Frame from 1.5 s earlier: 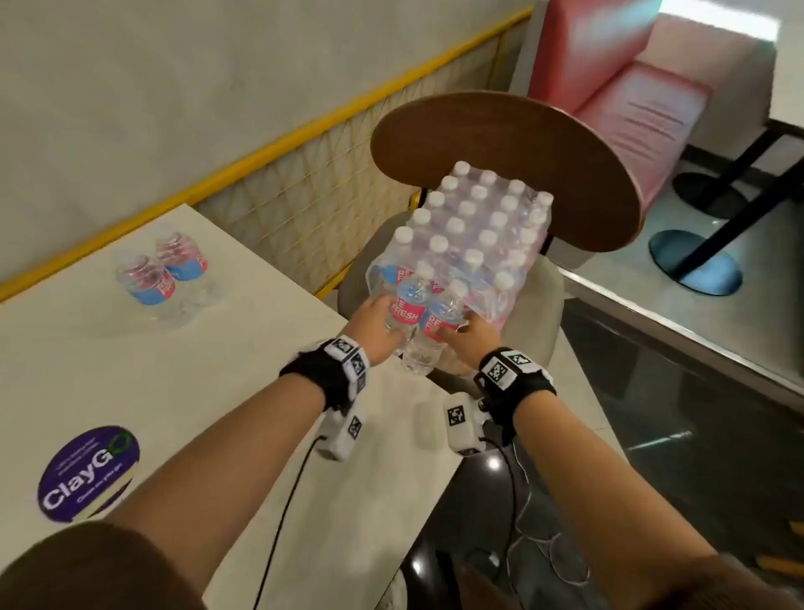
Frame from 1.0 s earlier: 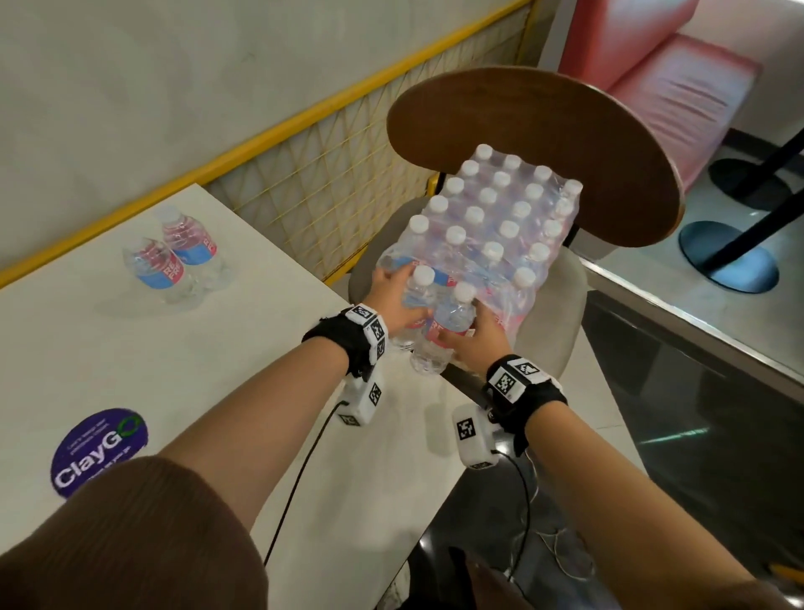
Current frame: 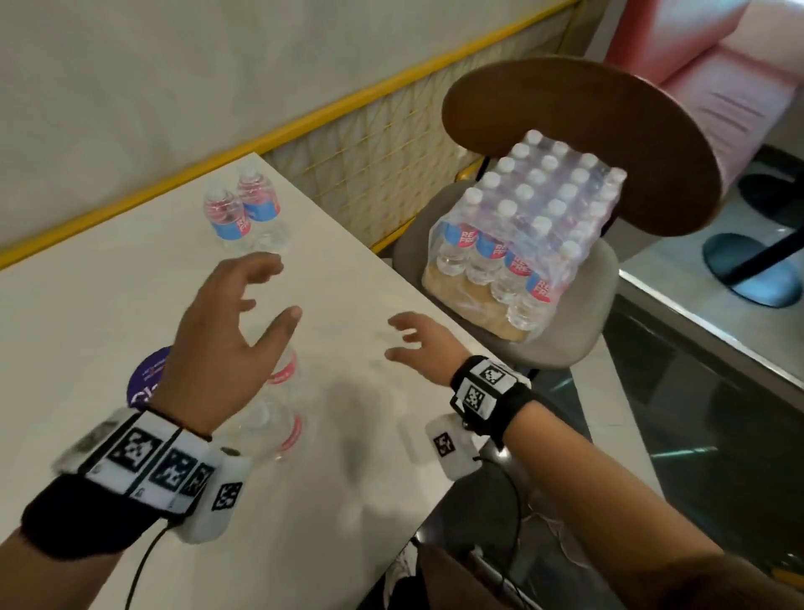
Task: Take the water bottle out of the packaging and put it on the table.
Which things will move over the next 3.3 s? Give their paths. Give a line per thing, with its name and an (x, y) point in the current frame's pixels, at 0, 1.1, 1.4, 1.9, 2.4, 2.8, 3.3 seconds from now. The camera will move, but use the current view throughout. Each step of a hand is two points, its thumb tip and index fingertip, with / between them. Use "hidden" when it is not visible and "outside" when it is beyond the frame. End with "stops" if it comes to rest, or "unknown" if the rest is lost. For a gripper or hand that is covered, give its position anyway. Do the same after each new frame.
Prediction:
small water bottle: (538, 292) (560, 275) (561, 281) (513, 299) (409, 306) (361, 333) (283, 358)
small water bottle: (520, 262) (520, 262) (520, 262) (520, 262) (518, 274) (422, 359) (340, 411)
left hand: (298, 310)/(285, 262) (540, 294)/(538, 270) (557, 304)/(532, 266) (522, 321)/(504, 286) (412, 331)/(410, 298) (366, 341)/(381, 320) (279, 328)/(266, 270)
right hand: (383, 352)/(390, 320) (523, 303)/(543, 292) (523, 320)/(543, 303) (518, 323)/(522, 307) (507, 269)/(523, 273) (412, 381)/(418, 333) (333, 443)/(342, 356)

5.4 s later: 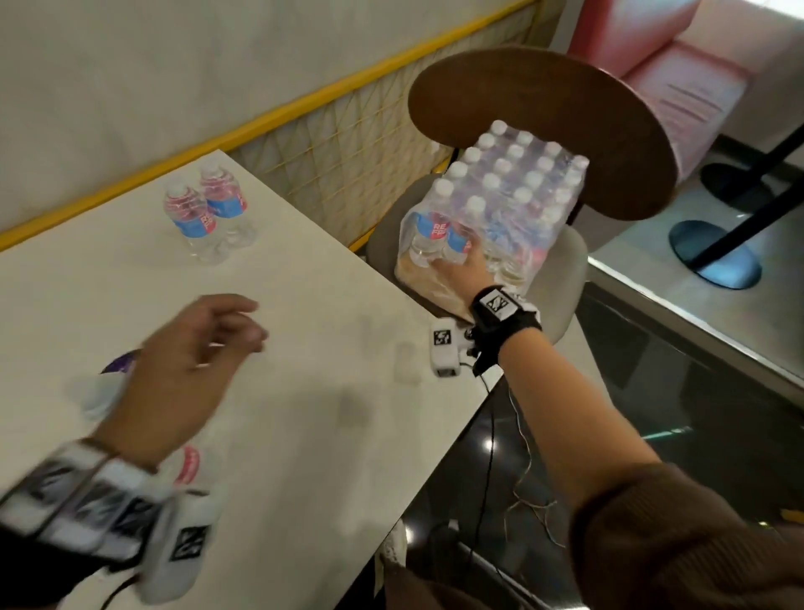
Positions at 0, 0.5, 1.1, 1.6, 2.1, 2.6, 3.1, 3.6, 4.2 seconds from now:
small water bottle: (462, 234) (445, 267) (370, 327) (318, 346) (263, 363) (251, 372) (243, 373) (243, 373) (226, 401)
small water bottle: (431, 224) (431, 224) (431, 225) (422, 272) (295, 454) (194, 526) (213, 525) (213, 525) (69, 542)
left hand: (253, 337)/(249, 316) (434, 312)/(413, 262) (399, 343)/(373, 292) (345, 359)/(329, 328) (248, 366)/(272, 329) (251, 356)/(261, 320) (20, 469)/outside outside (92, 559)/(52, 501)
right hand: (421, 250)/(453, 241) (444, 245)/(456, 233) (424, 215)/(431, 219) (411, 259)/(411, 244) (282, 474)/(261, 450) (186, 559)/(164, 502) (240, 516)/(238, 504) (188, 519)/(201, 515) (223, 423)/(241, 365)

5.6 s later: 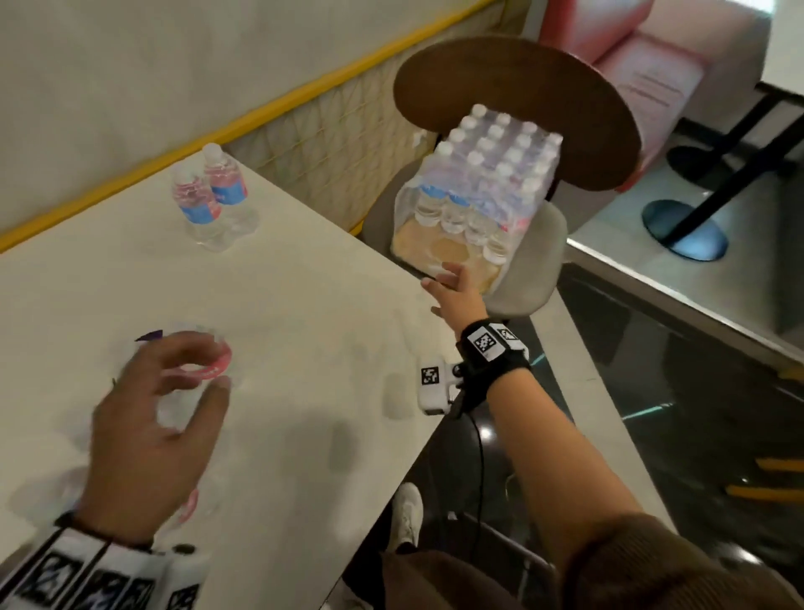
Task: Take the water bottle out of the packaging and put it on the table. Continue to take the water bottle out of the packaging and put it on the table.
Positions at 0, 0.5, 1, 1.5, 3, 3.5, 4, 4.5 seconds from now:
small water bottle: hidden hidden hidden (442, 220) (290, 327) (251, 346) hidden hidden
small water bottle: hidden hidden hidden hidden (269, 413) (234, 423) hidden hidden
left hand: (225, 373)/(211, 343) (476, 188)/(484, 177) (460, 183)/(469, 179) (462, 247)/(450, 225) (284, 343)/(309, 315) (214, 345)/(267, 325) (426, 225)/(434, 215) (426, 194)/(432, 188)
right hand: (423, 280)/(440, 267) (478, 213)/(494, 225) (505, 252)/(516, 228) (452, 206)/(446, 221) (280, 438)/(258, 384) (262, 430)/(248, 373) (457, 243)/(476, 224) (465, 236)/(484, 223)

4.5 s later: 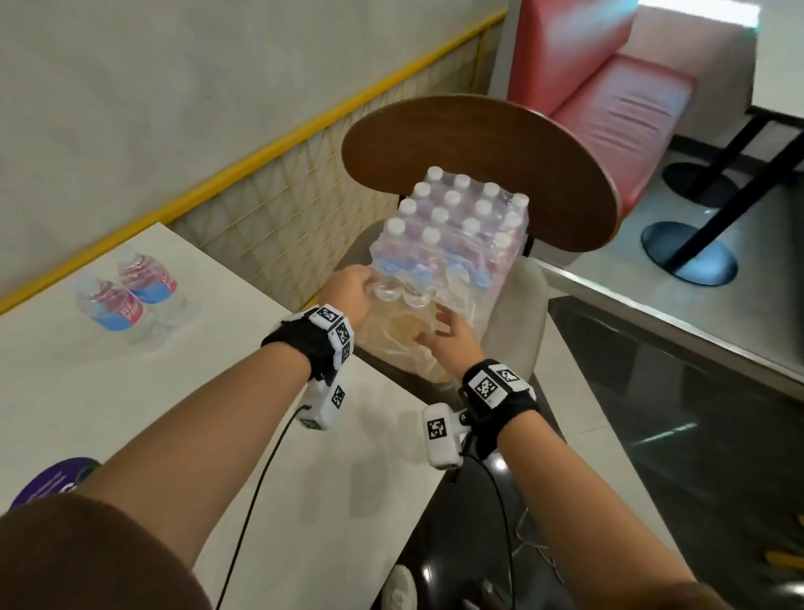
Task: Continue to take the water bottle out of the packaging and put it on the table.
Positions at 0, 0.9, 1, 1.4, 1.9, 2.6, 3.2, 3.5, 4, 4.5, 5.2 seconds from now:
small water bottle: (423, 267) (412, 304) (399, 319) (342, 356) (307, 375) (213, 506) (159, 567) stops
small water bottle: (391, 259) (391, 259) (391, 259) (391, 259) (403, 279) (258, 595) outside stops
left hand: (364, 287)/(375, 277) (379, 328)/(375, 290) (391, 348)/(378, 298) (364, 374)/(344, 347) (340, 384)/(322, 363) (216, 518)/(243, 458) outside outside outside outside (370, 287)/(380, 270)
right hand: (414, 331)/(440, 308) (411, 293)/(421, 281) (400, 288)/(404, 289) (395, 266)/(405, 268) (400, 275)/(409, 280) outside (255, 517)/(268, 478) (192, 582)/(230, 518) outside/(213, 546) (341, 438)/(367, 416) (425, 306)/(444, 298)

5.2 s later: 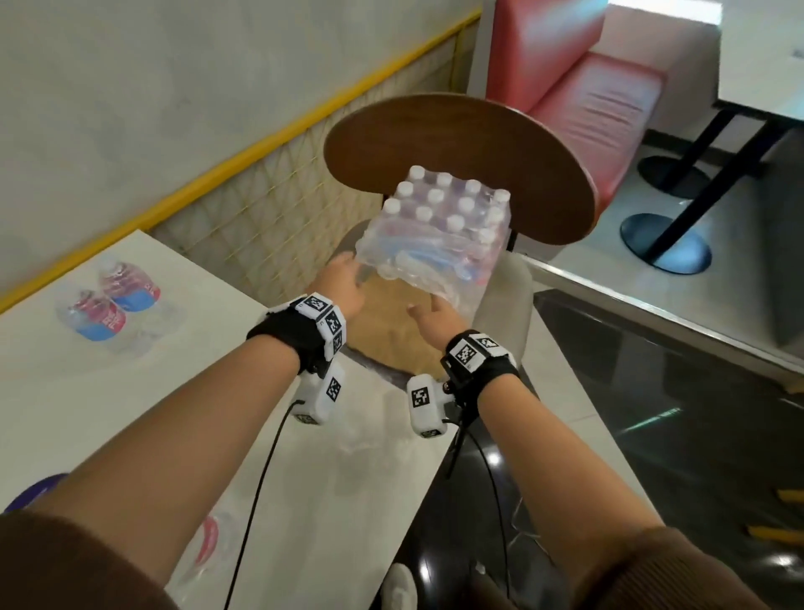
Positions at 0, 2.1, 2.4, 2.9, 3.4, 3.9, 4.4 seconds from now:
small water bottle: hidden (333, 313) (304, 362) (269, 434) (251, 503) (222, 566) hidden
small water bottle: hidden (471, 263) (400, 320) (284, 545) outside outside hidden
left hand: (358, 285)/(367, 269) (358, 333)/(342, 301) (320, 383)/(315, 355) (275, 438)/(274, 400) (231, 510)/(275, 457) (183, 556)/(260, 536) (324, 362)/(335, 342)
right hand: (413, 302)/(431, 294) (452, 278)/(465, 275) (387, 333)/(398, 311) (296, 579)/(283, 502) outside/(204, 580) outside/(160, 600) (357, 424)/(350, 416)

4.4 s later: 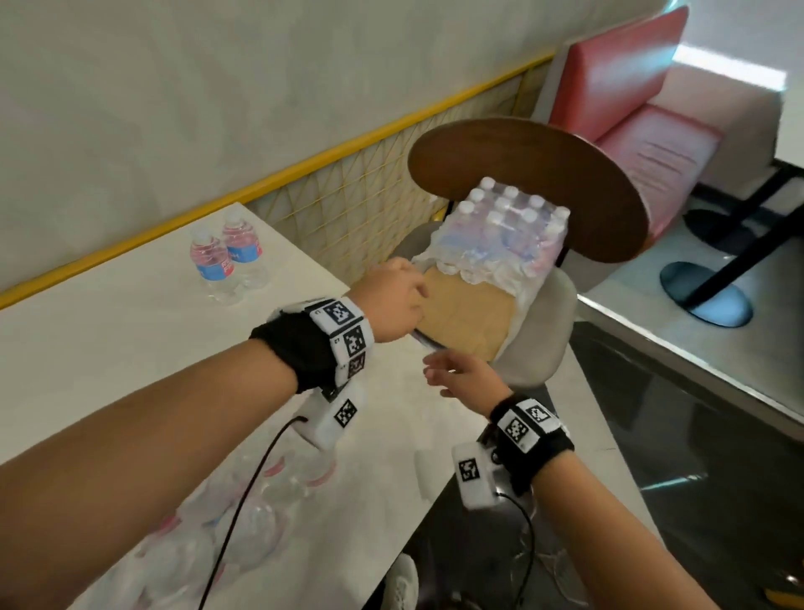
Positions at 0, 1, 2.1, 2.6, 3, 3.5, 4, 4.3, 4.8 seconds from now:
small water bottle: hidden (488, 237) (426, 293) (408, 288) (413, 289) (376, 325) (319, 391) (302, 403) (277, 401)
small water bottle: hidden (465, 221) (465, 221) (460, 252) (455, 281) (447, 324) (352, 420) (339, 420) (312, 414)
left hand: (421, 307)/(427, 295) (449, 268)/(445, 252) (431, 321)/(424, 292) (424, 315)/(409, 286) (439, 308)/(424, 291) (391, 347)/(385, 313) (332, 391)/(342, 358) (321, 385)/(335, 354) (281, 400)/(306, 374)
right hand: (427, 373)/(421, 366) (476, 255)/(473, 252) (440, 283)/(439, 278) unknown

